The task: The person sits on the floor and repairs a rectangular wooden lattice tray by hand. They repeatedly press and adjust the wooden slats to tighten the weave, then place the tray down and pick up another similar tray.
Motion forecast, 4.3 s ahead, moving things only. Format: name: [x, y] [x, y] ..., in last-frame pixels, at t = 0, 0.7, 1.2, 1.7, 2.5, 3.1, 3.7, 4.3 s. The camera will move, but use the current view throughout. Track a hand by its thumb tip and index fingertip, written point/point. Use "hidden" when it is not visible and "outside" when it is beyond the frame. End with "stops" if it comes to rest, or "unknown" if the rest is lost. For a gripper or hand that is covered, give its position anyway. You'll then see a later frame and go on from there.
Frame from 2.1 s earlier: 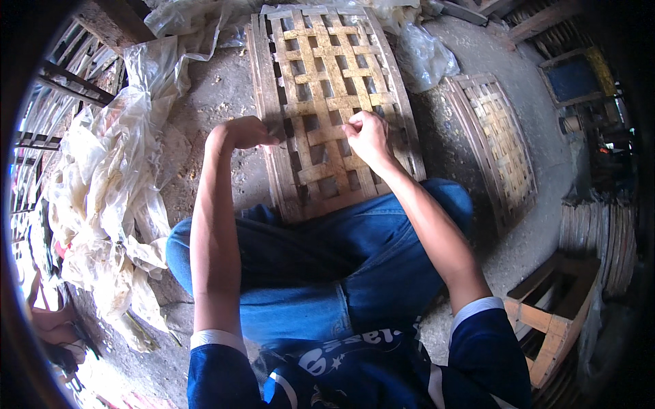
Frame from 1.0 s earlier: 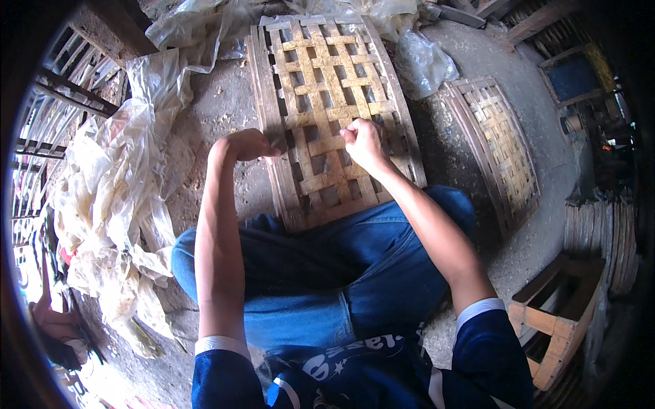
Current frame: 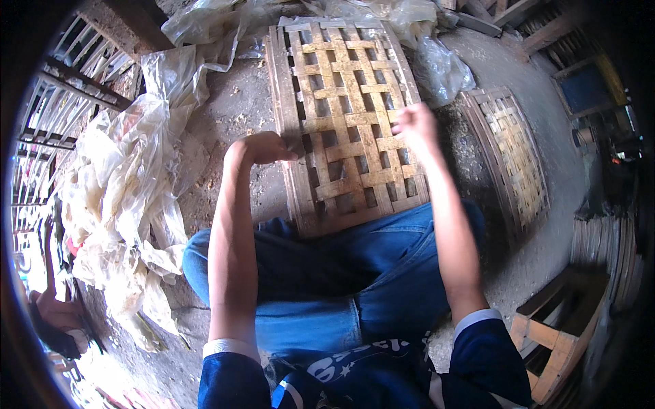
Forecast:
left hand: [295, 159]/[283, 161] [305, 161]/[289, 160] [305, 161]/[291, 161] [305, 164]/[296, 162] [304, 163]/[292, 159] [305, 164]/[296, 167] [306, 160]/[297, 166] [297, 157]/[288, 165]
right hand: [401, 116]/[401, 116] [350, 65]/[353, 58] [330, 35]/[332, 36] [318, 49]/[321, 43] [229, 81]/[230, 77] [347, 59]/[353, 56] [350, 58]/[354, 59] [478, 116]/[483, 114]

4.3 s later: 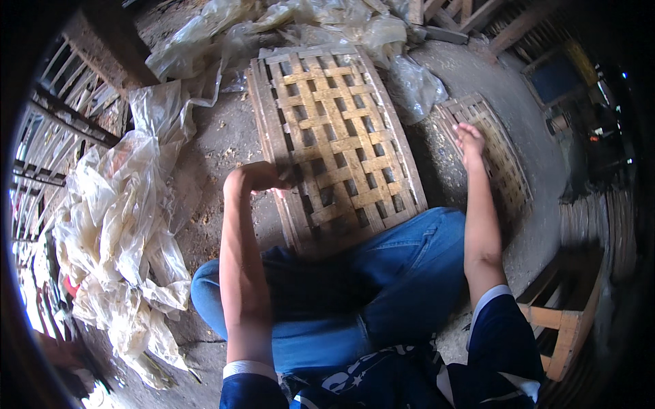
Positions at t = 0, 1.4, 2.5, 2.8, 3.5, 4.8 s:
right hand: [451, 126]/[456, 124] [433, 137]/[436, 133] [284, 113]/[280, 102] [285, 111]/[283, 106] [233, 112]/[227, 110] [210, 100]/[216, 104]

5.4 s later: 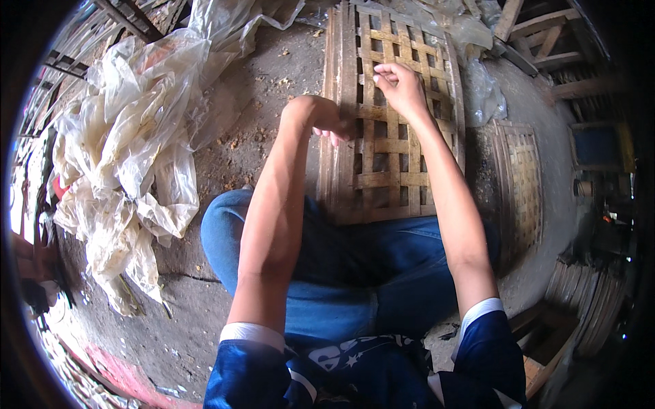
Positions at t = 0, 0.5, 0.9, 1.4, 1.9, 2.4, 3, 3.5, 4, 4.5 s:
left hand: [350, 143]/[334, 145] [328, 84]/[332, 68] [330, 84]/[333, 74] [329, 88]/[334, 77] [329, 92]/[330, 80] [332, 92]/[332, 80] [302, 50]/[297, 44] [303, 55]/[291, 59] [332, 92]/[332, 80] [315, 69]/[311, 66]
right hand: [375, 76]/[376, 69] [369, 88]/[374, 79] [371, 89]/[374, 80] [373, 88]/[375, 81] [374, 89]/[375, 82] [378, 88]/[377, 82] stops

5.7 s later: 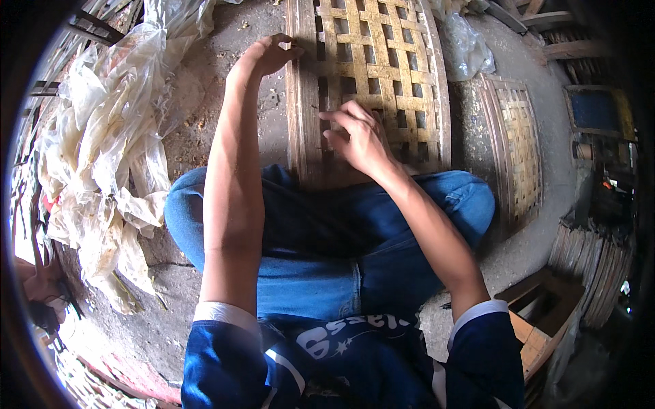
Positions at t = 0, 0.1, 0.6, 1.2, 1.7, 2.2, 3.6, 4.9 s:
right hand: [329, 134]/[326, 117] [328, 135]/[326, 121] [324, 136]/[326, 129] [333, 110]/[337, 105] [335, 73]/[339, 67] [311, 74]/[314, 71] [441, 140]/[440, 129] [471, 120]/[470, 118]

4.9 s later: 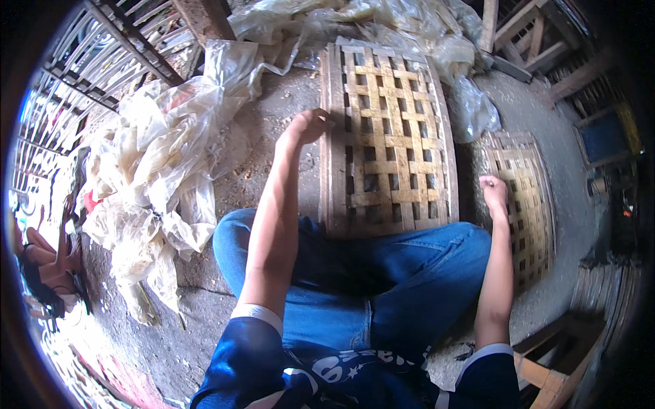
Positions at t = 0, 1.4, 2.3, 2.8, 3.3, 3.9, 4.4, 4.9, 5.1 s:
clear bluish plastic sheet: [471, 104] [471, 104] [471, 95] [467, 90] [464, 96] [472, 85] stops
yellow-stained translucent plastic sheet: hidden [430, 36] [430, 36] [430, 36] [430, 36] [430, 36] [417, 40] [448, 22] [453, 20]
left hand: [333, 127]/[326, 121] [387, 165]/[383, 136] [381, 160]/[380, 132] [380, 168]/[378, 139] [379, 164]/[377, 135] [380, 168]/[376, 141] [379, 174]/[375, 147] [381, 168]/[377, 141] [381, 165]/[377, 139]
right hand: [479, 179]/[479, 177] [456, 79]/[455, 76] [488, 110]/[498, 102] [474, 79]/[485, 93] [484, 113]/[480, 115] [442, 63]/[451, 56] [428, 55]/[431, 53] [463, 35]/[469, 35] [472, 29]/[479, 28]

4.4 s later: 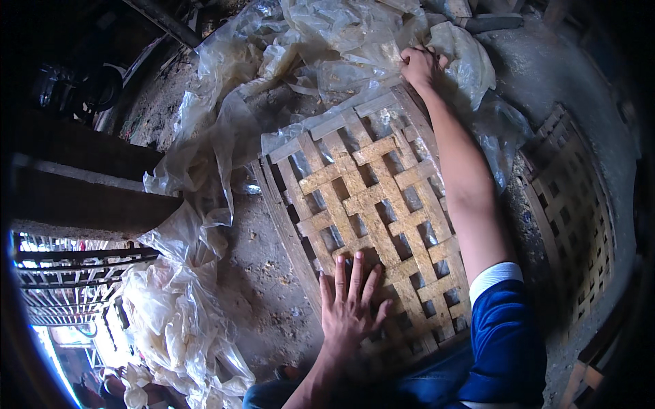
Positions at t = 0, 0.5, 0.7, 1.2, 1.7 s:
yellow-stained translucent plastic sheet: [377, 53] [402, 12] [407, 12] [463, 255] [418, 291]
left hand: [390, 300]/[376, 267] [389, 294]/[375, 260] [389, 291]/[375, 257] [362, 273]/[348, 240] [277, 264]/[304, 231]
right hand: [401, 63]/[405, 58] [434, 18]/[443, 12] [445, 8]/outside [393, 248]/[393, 240] [357, 302]/[356, 292]

